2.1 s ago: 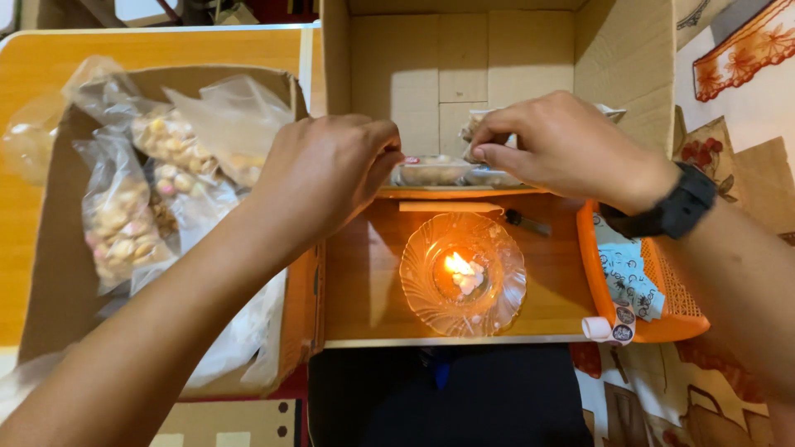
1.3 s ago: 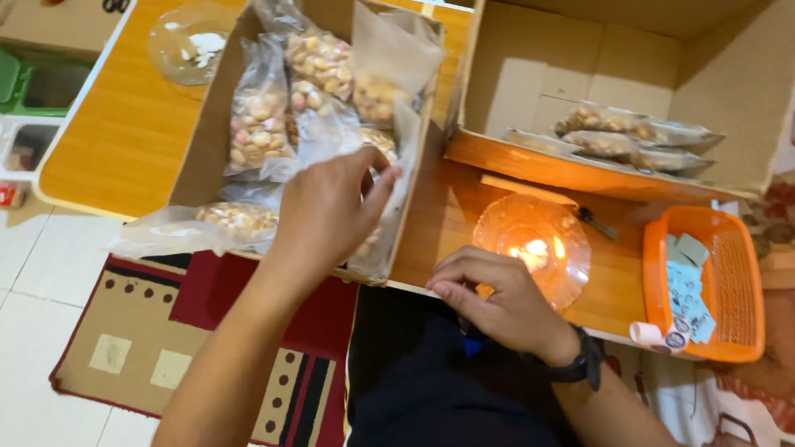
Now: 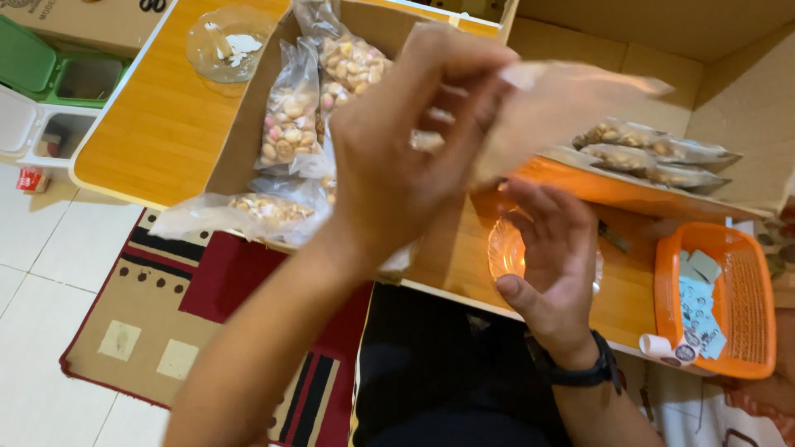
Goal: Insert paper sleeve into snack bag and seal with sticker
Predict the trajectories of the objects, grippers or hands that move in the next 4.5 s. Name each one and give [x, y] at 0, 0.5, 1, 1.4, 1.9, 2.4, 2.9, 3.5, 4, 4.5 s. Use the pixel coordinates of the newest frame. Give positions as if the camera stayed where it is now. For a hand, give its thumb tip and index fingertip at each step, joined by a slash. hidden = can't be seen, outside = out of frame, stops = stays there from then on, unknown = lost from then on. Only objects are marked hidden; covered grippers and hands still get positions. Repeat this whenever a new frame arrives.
open clear bag of round snacks: [509, 130] [566, 311] [557, 320] [534, 324] [509, 274] [515, 276] [515, 269] [509, 264] [489, 282] [528, 319]
left hand: [505, 79]/[504, 71] [589, 372]/[574, 275] [597, 395]/[589, 339] [582, 348]/[558, 288] [583, 342]/[575, 295] [592, 337]/[578, 308] [595, 322]/[582, 291] [580, 311]/[572, 284] [556, 323]/[537, 286] [570, 366]/[543, 296]
right hand: [506, 282]/[548, 191] [533, 387]/[538, 334] [598, 384]/[548, 356] [543, 400]/[540, 355] [594, 379]/[568, 375] [572, 378]/[551, 365] [537, 372]/[538, 369] [497, 379]/[509, 377] [596, 390]/[562, 395] [620, 371]/[576, 317]

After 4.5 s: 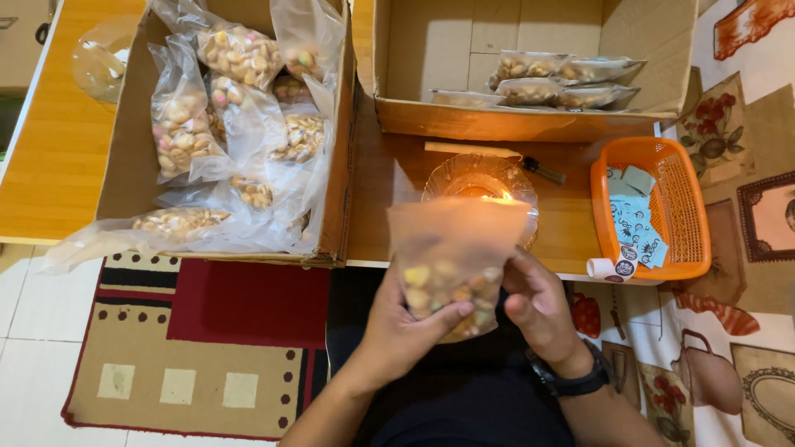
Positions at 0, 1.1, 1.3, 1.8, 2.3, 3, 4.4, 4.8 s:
open clear bag of round snacks: [453, 271] [492, 301] [492, 294] [457, 274] [467, 283] [481, 293] [491, 294] [503, 284]
left hand: [471, 306]/[439, 245] [491, 343]/[486, 312] [486, 344]/[482, 317] [470, 314]/[455, 275] [477, 320]/[459, 274] [482, 329]/[478, 294] [488, 330]/[487, 279] [495, 334]/[491, 293]
right hand: [510, 300]/[481, 258] [456, 256]/[519, 259] [480, 243]/[496, 218] [516, 297]/[489, 240] [506, 285]/[510, 284] [554, 218]/[533, 210] [523, 292]/[514, 278] [542, 325]/[546, 310]

